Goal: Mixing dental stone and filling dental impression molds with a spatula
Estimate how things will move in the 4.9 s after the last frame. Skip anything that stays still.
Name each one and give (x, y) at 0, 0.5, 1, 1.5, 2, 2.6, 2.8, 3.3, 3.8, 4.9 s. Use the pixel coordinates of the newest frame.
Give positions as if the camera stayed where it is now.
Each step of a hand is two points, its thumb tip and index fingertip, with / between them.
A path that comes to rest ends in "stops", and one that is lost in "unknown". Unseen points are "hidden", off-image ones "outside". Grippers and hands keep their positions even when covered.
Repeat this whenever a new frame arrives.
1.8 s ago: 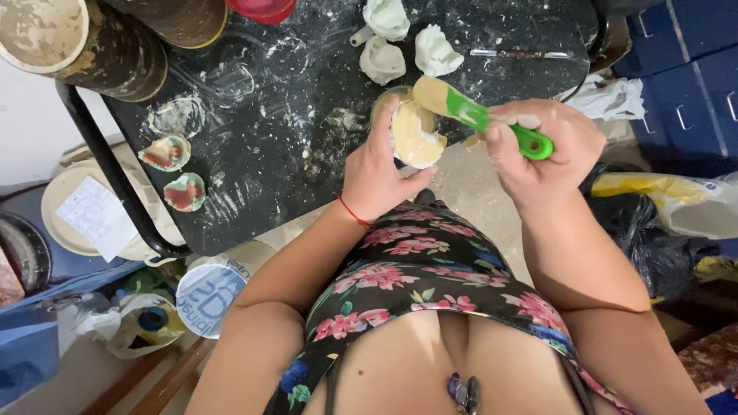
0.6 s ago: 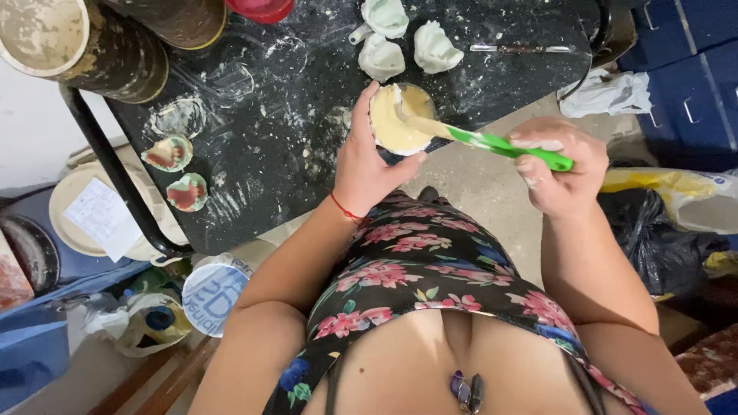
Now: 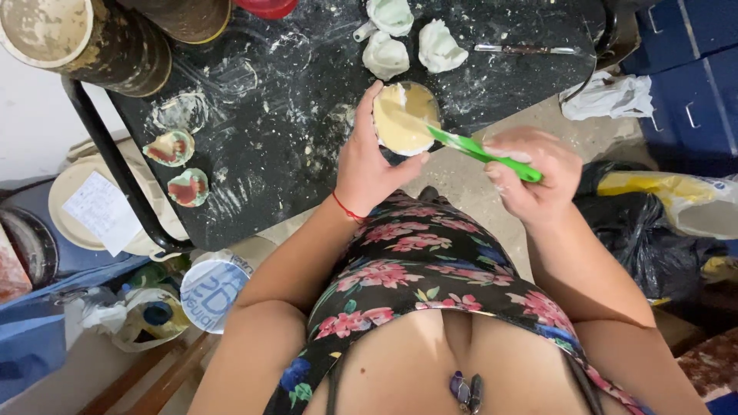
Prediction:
green spatula: (464, 144) (460, 123) (430, 139) (444, 118) (472, 138) (480, 131) (482, 126) (460, 132) (446, 137) (432, 139)
horseshoe-shaped dental impression mold: (398, 123) (351, 107) (354, 116) (341, 116) (382, 115) (379, 112) (378, 112) (372, 111) (380, 114) (338, 112)
left hand: (424, 156)/(377, 85) (379, 129)/(324, 76) (378, 136)/(332, 97) (373, 139)/(315, 87) (411, 146)/(361, 77) (408, 140)/(354, 72) (407, 140)/(354, 71) (407, 137)/(348, 71) (410, 143)/(354, 75) (365, 133)/(317, 88)
right hand: (483, 167)/(485, 153) (475, 132)/(479, 127) (442, 151)/(441, 139) (473, 125)/(466, 127) (490, 161)/(498, 145) (507, 157)/(517, 141) (510, 150)/(517, 134) (478, 158)/(485, 141) (467, 168)/(472, 148) (460, 139)/(450, 137)

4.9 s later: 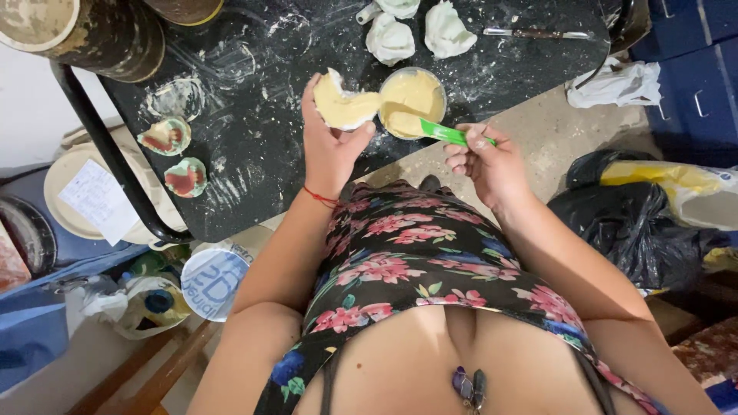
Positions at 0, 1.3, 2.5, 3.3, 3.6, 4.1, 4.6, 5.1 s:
green spatula: (438, 131) (464, 112) (448, 122) (448, 122) (448, 122) (448, 122) (448, 122) (460, 103)
horseshoe-shaped dental impression mold: (343, 105) (374, 96) outside outside outside outside hidden hidden
rounded pale green dental impression mold: (447, 31) (447, 31) (447, 31) (447, 31) (445, 33) (473, 51) (361, 71) (355, 121)
left hand: (370, 126)/(320, 78) (399, 125)/(349, 55) outside (383, 43)/(376, 15) (413, 26)/outside (485, 83)/outside (383, 109)/(332, 37) (370, 155)/(326, 97)
right hand: (468, 133)/(458, 130) (500, 117)/(489, 115) (577, 129)/(576, 113) (475, 58)/(481, 22) (464, 54)/(470, 34) (498, 63)/(501, 55) (513, 125)/(499, 73) (465, 116)/(472, 102)

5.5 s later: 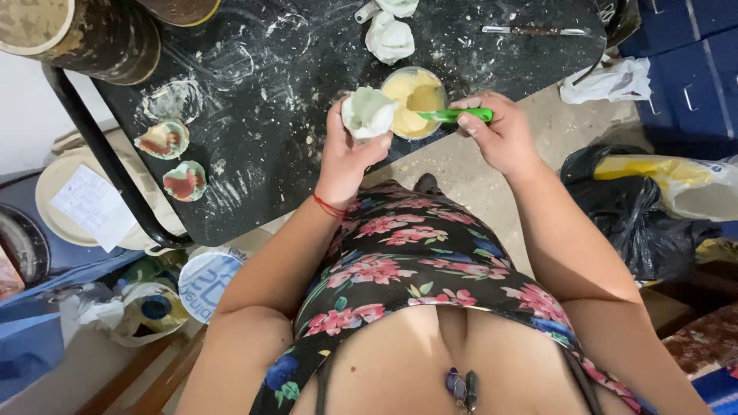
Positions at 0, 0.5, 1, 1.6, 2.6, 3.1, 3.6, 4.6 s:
green spatula: (447, 115) (454, 113) (465, 133) (484, 138) (431, 106) (427, 104) (435, 97) (434, 97)
rounded pale green dental impression mold: (369, 113) (359, 117) (397, 113) (401, 122) (348, 134) (348, 131) (379, 130) (384, 135)
left hand: (385, 136)/(351, 99) (381, 145)/(335, 97) (414, 152)/(368, 91) (413, 162)/(374, 103) (373, 163)/(323, 116) (370, 157)/(325, 112) (393, 157)/(357, 110) (399, 161)/(360, 118)
right hand: (458, 117)/(460, 112) (491, 100)/(474, 105) (483, 165)/(488, 148) (509, 162)/(506, 140) (436, 106)/(438, 101) (431, 100)/(436, 96) (443, 90)/(442, 91) (443, 89)/(441, 89)

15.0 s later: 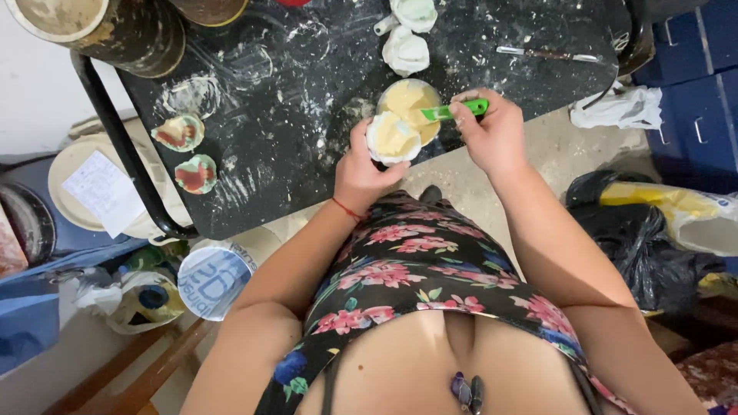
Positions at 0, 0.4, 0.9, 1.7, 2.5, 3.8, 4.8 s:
right hand: (459, 105)/(458, 103) (458, 105)/(459, 103) (458, 105)/(458, 103) (456, 107)/(457, 105) (458, 108)/(459, 104) (455, 108)/(456, 106) (456, 125)/(461, 115)

